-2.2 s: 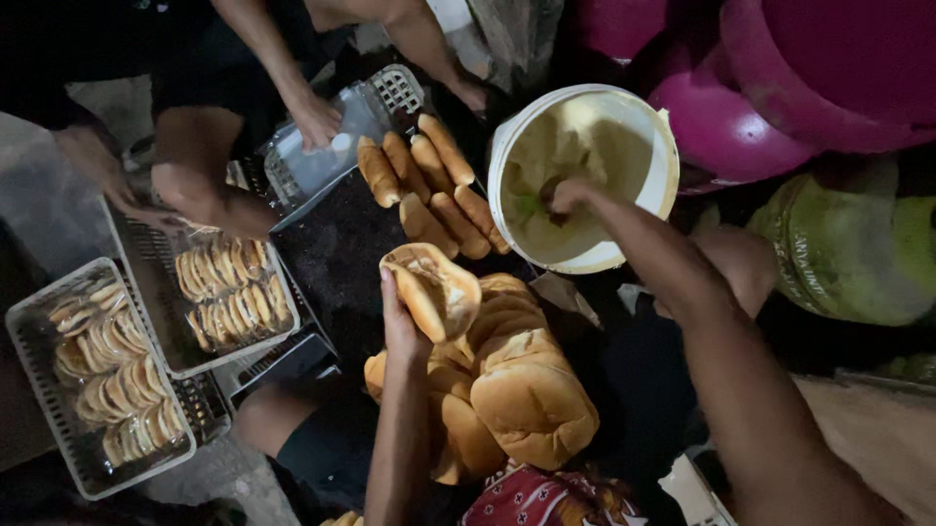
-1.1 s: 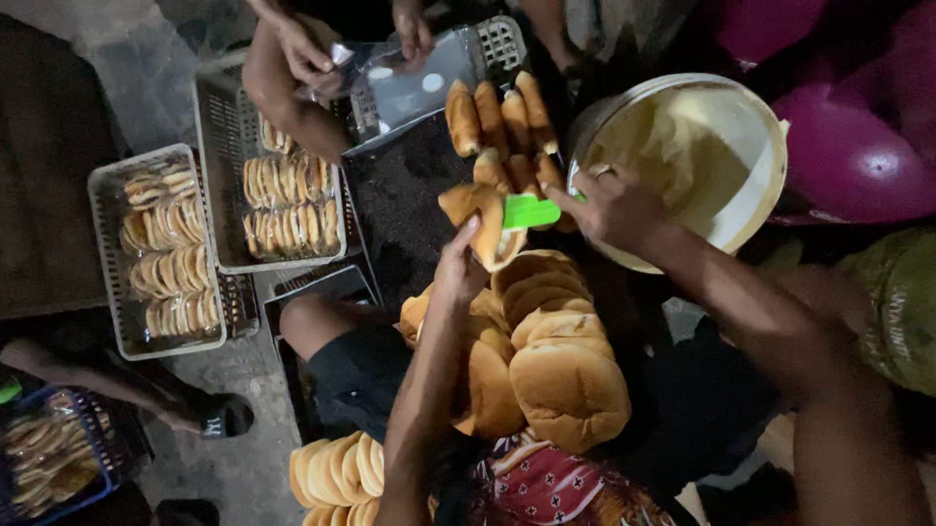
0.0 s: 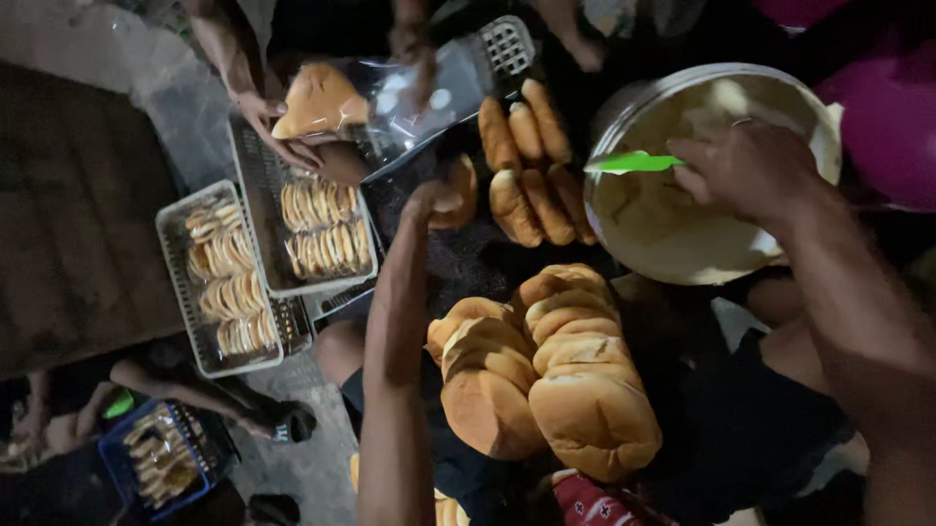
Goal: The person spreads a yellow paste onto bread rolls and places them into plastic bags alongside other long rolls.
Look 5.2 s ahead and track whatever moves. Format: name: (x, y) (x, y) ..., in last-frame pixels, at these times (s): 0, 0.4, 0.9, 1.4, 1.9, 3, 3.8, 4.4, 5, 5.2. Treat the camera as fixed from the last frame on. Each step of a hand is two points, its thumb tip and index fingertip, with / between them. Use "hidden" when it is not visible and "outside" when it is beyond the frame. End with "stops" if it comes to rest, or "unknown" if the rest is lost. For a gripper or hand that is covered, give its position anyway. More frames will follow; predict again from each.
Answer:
green plastic spatula: (635, 162) (654, 156) (647, 182) (594, 214) (522, 249) (634, 159) (669, 195) (601, 210) (546, 253) (548, 268)
round flat bread roll: (455, 193) (467, 150) (467, 150) (467, 150) (467, 150) hidden hidden hidden hidden hidden
round flat bread roll: (490, 415) (490, 415) (503, 400) (492, 282) (476, 260) (454, 138) (462, 146) (462, 146) hidden hidden
round flat bread roll: hidden hidden hidden (489, 394) (489, 394) (489, 394) (486, 363) (474, 367) (464, 385) (449, 367)
left hand: (445, 174)/(443, 173) (476, 261)/(461, 234) (535, 410)/(506, 353) (445, 244)/(491, 237) (459, 241)/(486, 232) (465, 152)/(446, 139) (527, 392)/(506, 336) (491, 404)/(502, 340) (481, 417)/(473, 353) (443, 331)/(460, 315)
right hand: (681, 180)/(675, 159) (671, 167)/(669, 160) (663, 199)/(659, 195) (620, 226)/(617, 216) (578, 242)/(538, 225) (666, 172)/(661, 161) (690, 195)/(678, 199) (645, 213)/(625, 206) (572, 264)/(566, 254) (569, 276)/(564, 267)

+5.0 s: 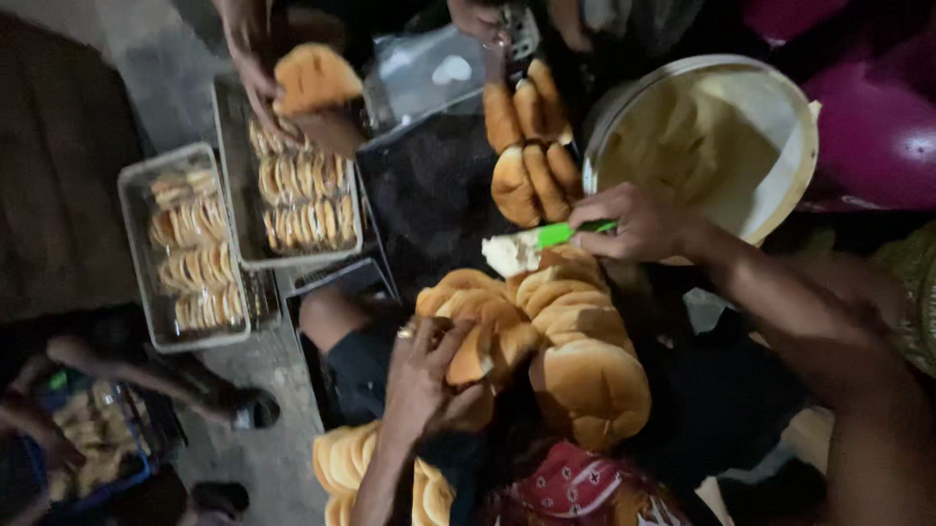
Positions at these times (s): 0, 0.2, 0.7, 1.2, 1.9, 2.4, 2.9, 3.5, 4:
green plastic spatula: (553, 235) (554, 250) (518, 281) (555, 235) (629, 154) (663, 158) (675, 192) (653, 186) (525, 254)
round flat bread roll: (468, 358) (451, 343) (474, 288) (437, 247) (451, 184) (476, 148) (476, 148) hidden hidden
round flat bread roll: hidden (537, 360) (537, 360) (537, 360) (537, 360) (540, 350) (479, 341) (487, 276) (501, 279)
left hand: (480, 393)/(475, 330) (445, 310)/(461, 297) (439, 250)/(475, 246) (440, 254)/(445, 225) (461, 156)/(451, 141) (525, 412)/(529, 296) (478, 379)/(515, 355) (498, 307)/(461, 248) (434, 262)/(485, 237)
right hand: (578, 246)/(571, 238) (574, 258)/(569, 249) (562, 265)/(530, 250) (599, 219)/(572, 203) (667, 163)/(659, 140) (662, 180)/(664, 176) (692, 195)/(697, 196) (691, 196)/(674, 182) (557, 251)/(535, 226)

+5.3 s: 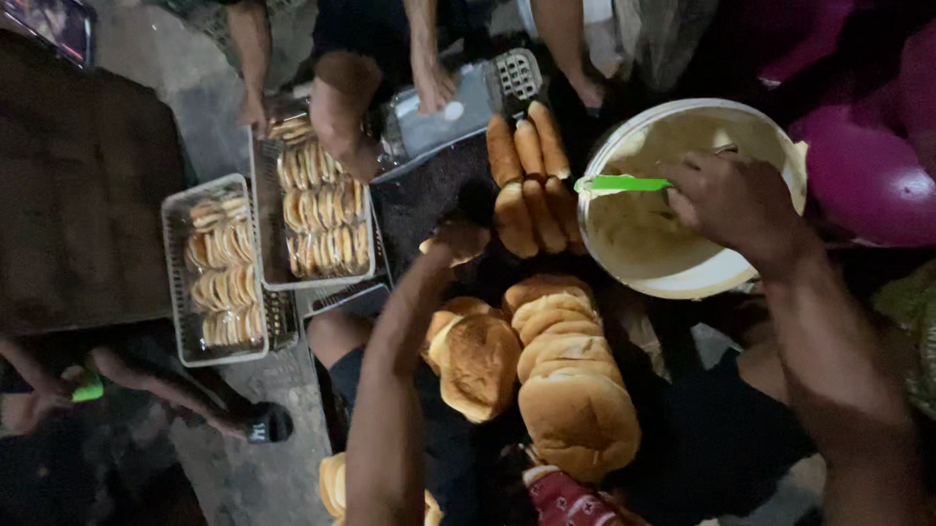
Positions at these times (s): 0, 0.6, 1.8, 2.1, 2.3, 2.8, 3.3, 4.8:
green plastic spatula: (623, 184) (666, 198) (510, 285) (504, 282) (514, 297) (587, 187) (631, 174) (508, 300)
round flat bread roll: (456, 245) (480, 162) hidden hidden hidden hidden hidden hidden
round flat bread roll: (478, 365) (484, 360) (477, 305) (461, 289) (446, 284) (454, 243) (463, 172) hidden
round flat bread roll: hidden hidden (472, 388) (472, 388) (472, 388) (472, 388) (472, 388) (463, 295)
left hand: (469, 211)/(467, 209) (495, 322)/(487, 268) (443, 261)/(486, 256) (459, 275)/(486, 267) (466, 265)/(479, 259) (471, 236)/(462, 227) (490, 224)/(484, 217) (447, 261)/(480, 263)
right hand: (675, 200)/(661, 167) (669, 210)/(676, 210) (553, 282)/(528, 264) (560, 292)/(519, 264) (567, 279)/(534, 263) (635, 199)/(617, 172) (672, 194)/(666, 181) (554, 290)/(525, 270)

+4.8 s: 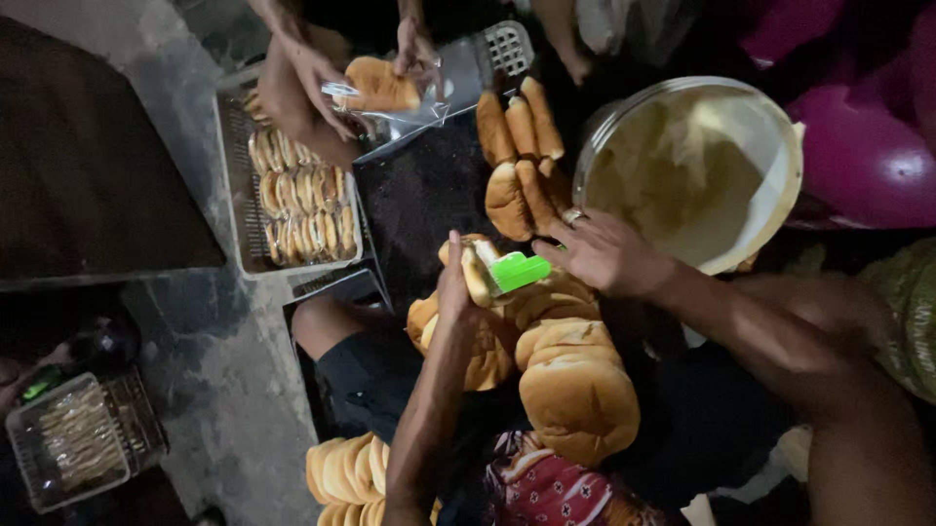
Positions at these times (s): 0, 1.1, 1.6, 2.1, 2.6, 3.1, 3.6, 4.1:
green plastic spatula: (519, 272) (631, 161) (656, 178) (665, 211) (507, 245) (505, 262) (571, 162) (633, 157)
round flat bread roll: (474, 267) (445, 209) (464, 149) stops
round flat bread roll: (480, 352) (480, 352) (476, 331) (464, 304) (490, 273) (442, 258) (441, 233) (436, 146)
left hand: (453, 236)/(485, 239) (453, 194)/(443, 182) (497, 325)/(493, 273) (486, 318)/(465, 281) (438, 241)/(485, 233) (453, 251)/(469, 240) (459, 223)/(446, 208) (460, 187)/(446, 169)
right hand: (564, 261)/(536, 241) (663, 178)/(669, 159) (671, 185)/(671, 180) (685, 209)/(676, 203) (550, 245)/(532, 228) (553, 253)/(523, 238) (622, 177)/(602, 148) (656, 173)/(664, 167)

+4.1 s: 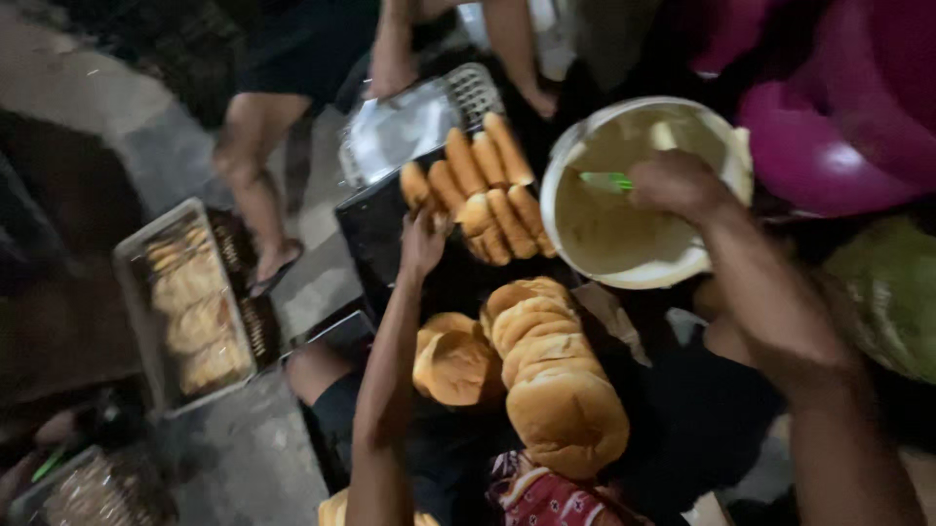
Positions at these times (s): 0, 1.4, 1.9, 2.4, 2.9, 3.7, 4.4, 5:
green plastic spatula: (607, 181) (485, 293) (508, 284) (542, 205) (611, 187) (637, 227) (487, 307) (524, 217)
round flat bread roll: (417, 188) (403, 204) (403, 204) hidden hidden hidden hidden hidden
round flat bread roll: (456, 367) (445, 311) (411, 289) (435, 256) (410, 220) (411, 215) (411, 215) hidden
round flat bread roll: hidden hidden (439, 379) (439, 379) (439, 379) (459, 364) (450, 323) (392, 264)
left hand: (446, 223)/(431, 207) (422, 287)/(458, 270) (425, 275)/(437, 259) (437, 253)/(436, 243) (443, 253)/(442, 244) (492, 364)/(476, 333) (428, 297)/(466, 288) (405, 260)/(406, 246)
right hand: (631, 196)/(638, 188) (521, 293)/(500, 277) (553, 262)/(521, 249) (591, 215)/(580, 193) (651, 188)/(655, 184) (671, 221)/(660, 218) (525, 297)/(499, 283) (571, 225)/(561, 214)

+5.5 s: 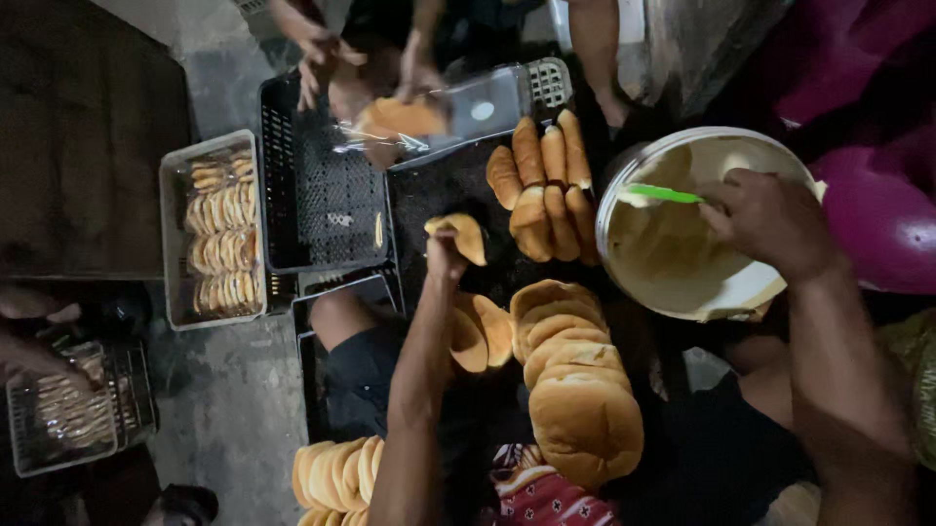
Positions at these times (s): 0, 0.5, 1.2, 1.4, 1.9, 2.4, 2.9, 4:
green plastic spatula: (661, 194) (682, 224) (677, 227) (596, 253) (548, 269) (591, 216) (634, 195) (670, 235)
round flat bread roll: (458, 237) (486, 179) (486, 179) (486, 179) (486, 179) (486, 179) hidden hidden
round flat bread roll: (467, 338) (477, 341) (461, 285) (524, 298) (506, 267) (451, 227) (463, 233) (496, 172)
round flat bread roll: hidden hidden (479, 328) (479, 328) (479, 328) (479, 328) (479, 328) (502, 319)
left hand: (456, 229)/(463, 217) (495, 287)/(485, 268) (482, 290)/(482, 278) (486, 256)/(527, 263) (492, 263)/(518, 259) (462, 231)/(455, 217) (456, 227)/(463, 228) (529, 321)/(514, 279)
right hand: (702, 217)/(695, 193) (687, 234)/(691, 226) (709, 237)/(701, 234) (625, 268)/(615, 257) (586, 271)/(561, 253) (638, 233)/(616, 210) (679, 209)/(671, 180) (671, 244)/(668, 239)

